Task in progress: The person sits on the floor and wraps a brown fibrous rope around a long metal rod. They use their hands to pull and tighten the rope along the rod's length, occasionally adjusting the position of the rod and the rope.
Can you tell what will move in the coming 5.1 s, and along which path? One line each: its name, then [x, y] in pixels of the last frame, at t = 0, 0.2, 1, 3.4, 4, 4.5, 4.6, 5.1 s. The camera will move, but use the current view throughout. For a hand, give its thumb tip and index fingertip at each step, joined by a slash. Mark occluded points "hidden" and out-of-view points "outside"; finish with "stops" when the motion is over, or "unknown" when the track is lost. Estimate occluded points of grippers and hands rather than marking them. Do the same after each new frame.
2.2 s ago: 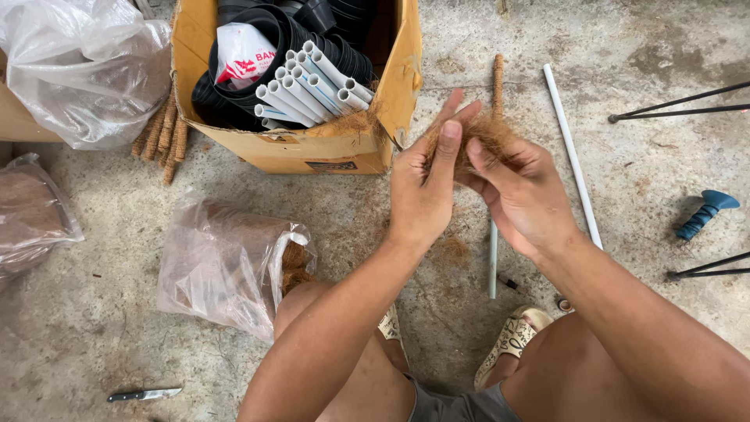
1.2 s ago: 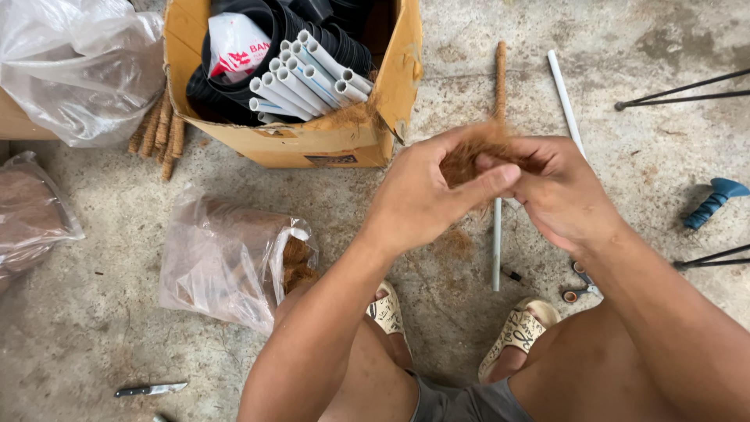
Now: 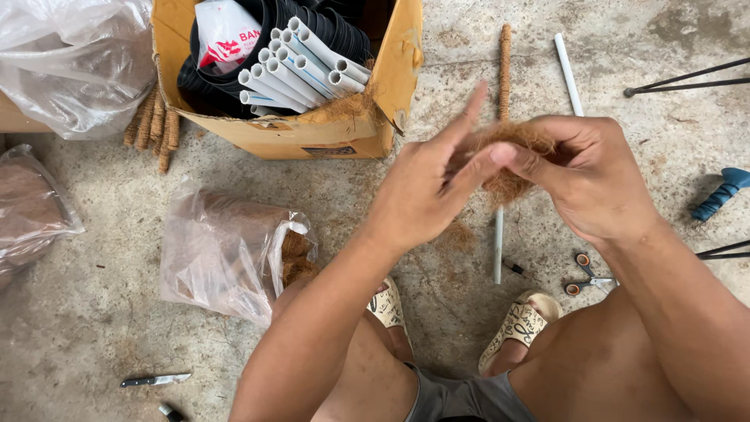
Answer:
gray rod partly wrapped in brown fiber: [504, 117] [504, 117] [504, 117] [504, 117] [504, 117] [504, 117] [504, 117] [587, 107]
clump of brown coconut fiber: [513, 158] [534, 141] [493, 133] [477, 146] [438, 178] [455, 178] [455, 178] [472, 167]
small spool of black thread: [512, 266] [512, 266] [512, 266] [512, 266] [535, 255] [553, 135] [542, 136] [603, 125]
left hand: [492, 165]/[473, 109] [497, 159]/[486, 168] [515, 168]/[498, 184] [480, 131]/[486, 130] [444, 172]/[448, 170] [462, 175]/[463, 172] [460, 175]/[463, 170] [475, 163]/[477, 155]
right hand: [507, 156]/[495, 149] [536, 131]/[526, 121] [500, 138]/[491, 131] [635, 172]/[638, 148] [536, 275]/[540, 270] [527, 143]/[547, 151] [520, 148]/[538, 158] [580, 134]/[573, 137]

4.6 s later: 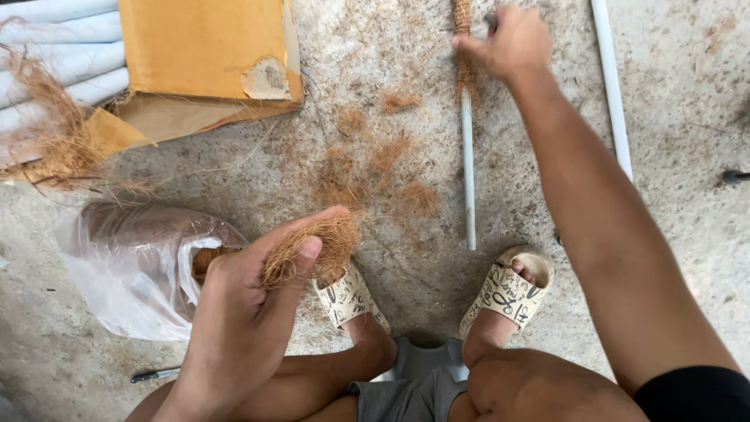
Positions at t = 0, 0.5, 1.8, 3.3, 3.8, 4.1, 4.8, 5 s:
gray rod partly wrapped in brown fiber: [465, 70] [540, 73] [619, 228] [606, 242] outside outside [546, 166] [500, 176]
clump of brown coconut fiber: [316, 246] [340, 220] [320, 208] [534, 235] [332, 131] [365, 190] [348, 412] [358, 350]
small spool of black thread: [492, 20] [575, 64] hidden hidden hidden hidden hidden hidden
left hand: [320, 246]/[333, 213] [335, 224]/[347, 186] [261, 228]/[338, 139] [521, 252]/[564, 200] [330, 108]/[331, 95] [367, 201]/[403, 153] outside/[421, 385] [366, 389]/[417, 318]
right hand: [467, 39]/[496, 46] [541, 46]/[532, 47] outside/[577, 308] outside/[561, 338] unknown

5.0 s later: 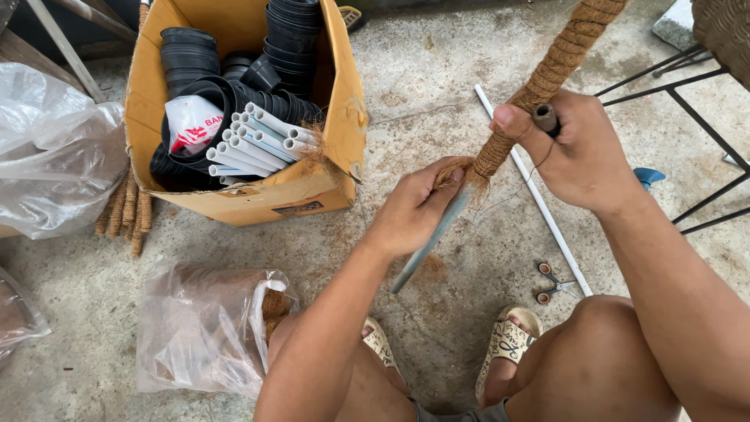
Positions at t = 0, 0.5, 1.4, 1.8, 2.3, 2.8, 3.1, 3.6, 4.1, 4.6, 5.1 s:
gray rod partly wrapped in brown fiber: [502, 138] [493, 142] [480, 140] [470, 145] [466, 147] [461, 151] [441, 150] [421, 164] [514, 154] [480, 165] [456, 166]
clump of brown coconut fiber: [455, 176] [449, 186] [441, 174] [432, 173] [425, 181] [449, 179] [440, 185] [442, 193] [434, 217] [391, 153] [402, 151]
small spool of black thread: [545, 118] [538, 113] [532, 118] [518, 115] [516, 117] [520, 114] [619, 94] [606, 111] [550, 113] [502, 156] [475, 164]
left hand: [462, 175]/[478, 165] [434, 153]/[465, 168] [466, 172]/[458, 166] [438, 162]/[446, 153] [392, 149]/[429, 161] [439, 150]/[449, 162] [438, 155]/[439, 193] [443, 168]/[452, 196] [446, 211]/[457, 220] [384, 156]/[379, 142] [393, 167]/[382, 165]
right hand: [498, 115]/[512, 132] [492, 112]/[511, 138] [491, 108]/[484, 127] [483, 113]/[480, 134] [478, 117]/[472, 133] [485, 118]/[474, 132] [535, 132]/[560, 141] [563, 106]/[551, 123] [504, 136]/[502, 129] [454, 167]/[447, 168] [426, 184]/[431, 173]

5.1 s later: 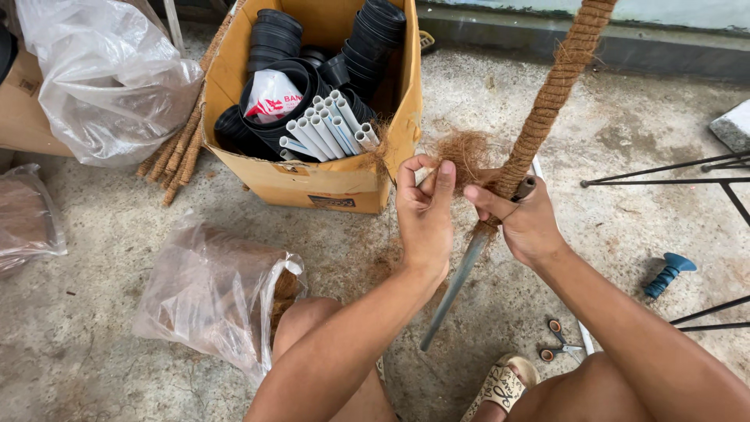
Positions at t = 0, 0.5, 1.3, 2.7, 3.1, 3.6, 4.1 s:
gray rod partly wrapped in brown fiber: [506, 185] [523, 192] [555, 184] [547, 183] [538, 181] [578, 184] [534, 193]
clump of brown coconut fiber: [459, 158] [468, 196] [491, 205] [481, 196] [485, 196] [488, 197] [494, 223]
small spool of black thread: [525, 188] [543, 187] [580, 181] [570, 180] [561, 186] [624, 153] [567, 167]
left hand: [450, 169]/[438, 166] [480, 197]/[497, 171] [497, 178]/[500, 137] [494, 179]/[505, 174] [505, 177]/[516, 177] [495, 180]/[511, 174] [510, 219]/[521, 211]
right hand: [473, 195]/[479, 186] [493, 209]/[498, 213] [519, 200]/[522, 197] [509, 193]/[505, 176] [505, 189]/[504, 178] [563, 147]/[557, 165] [526, 154]/[526, 183]

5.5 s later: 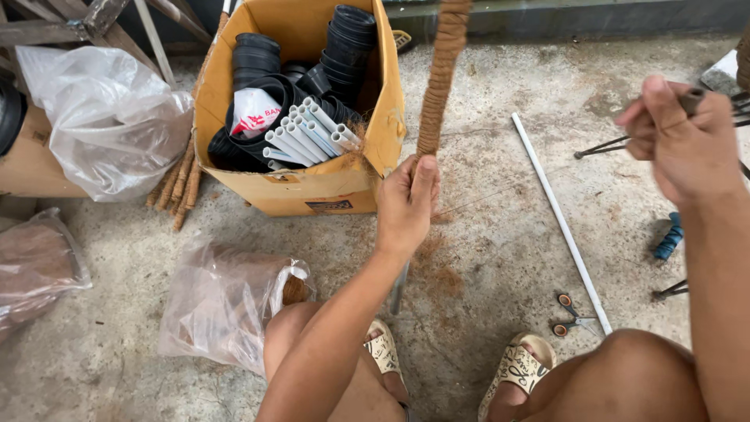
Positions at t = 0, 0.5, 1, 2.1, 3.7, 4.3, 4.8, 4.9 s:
gray rod partly wrapped in brown fiber: [424, 158] [402, 171] [382, 150] [461, 165] [419, 172] [402, 149] [396, 168] [380, 161]
small spool of black thread: [691, 101] hidden hidden [528, 133] hidden [652, 224] [648, 180] [674, 185]
left hand: [435, 160]/[440, 185] [434, 163]/[415, 176] [405, 142]/[385, 161] [439, 184]/[445, 173] [432, 176]/[416, 188] [434, 154]/[421, 174] [429, 173]/[413, 194] [400, 161]/[394, 178]
right hand: [633, 96]/[616, 135] [708, 130]/[701, 155] [700, 270]/[691, 257] [485, 123]/[485, 136] unknown

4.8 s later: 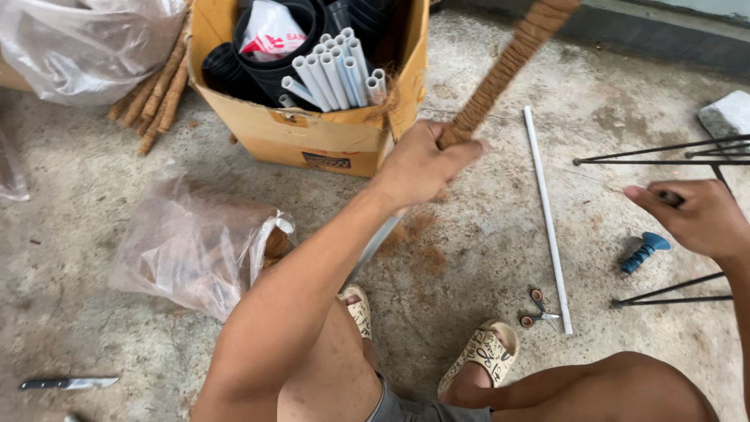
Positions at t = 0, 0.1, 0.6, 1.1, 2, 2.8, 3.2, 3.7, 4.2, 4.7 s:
gray rod partly wrapped in brown fiber: [448, 138] [428, 128] [436, 144] [491, 256] [518, 192] [494, 62] [509, 78] [555, 179] [449, 272] [562, 158]
small spool of black thread: [669, 198] [690, 207] [672, 180] [655, 155] hidden [626, 291] [681, 252] [726, 219] [672, 210] hidden
left hand: [484, 150]/[460, 170] [451, 132]/[439, 150] [469, 159]/[453, 169] [491, 277]/[465, 277] [510, 200]/[496, 204] [518, 63]/[502, 80] [542, 83]/[525, 97] [581, 207]/[537, 207] [438, 272]/[430, 266] [563, 171]/[545, 176]
right hand: [631, 195]/[655, 221] [648, 205]/[665, 225] [644, 202]/[666, 232] [630, 152]/[660, 179] [557, 96]/[591, 83] [636, 284]/[655, 267] [730, 242]/[744, 270] [692, 213]/[719, 240] [660, 215]/[659, 210] outside

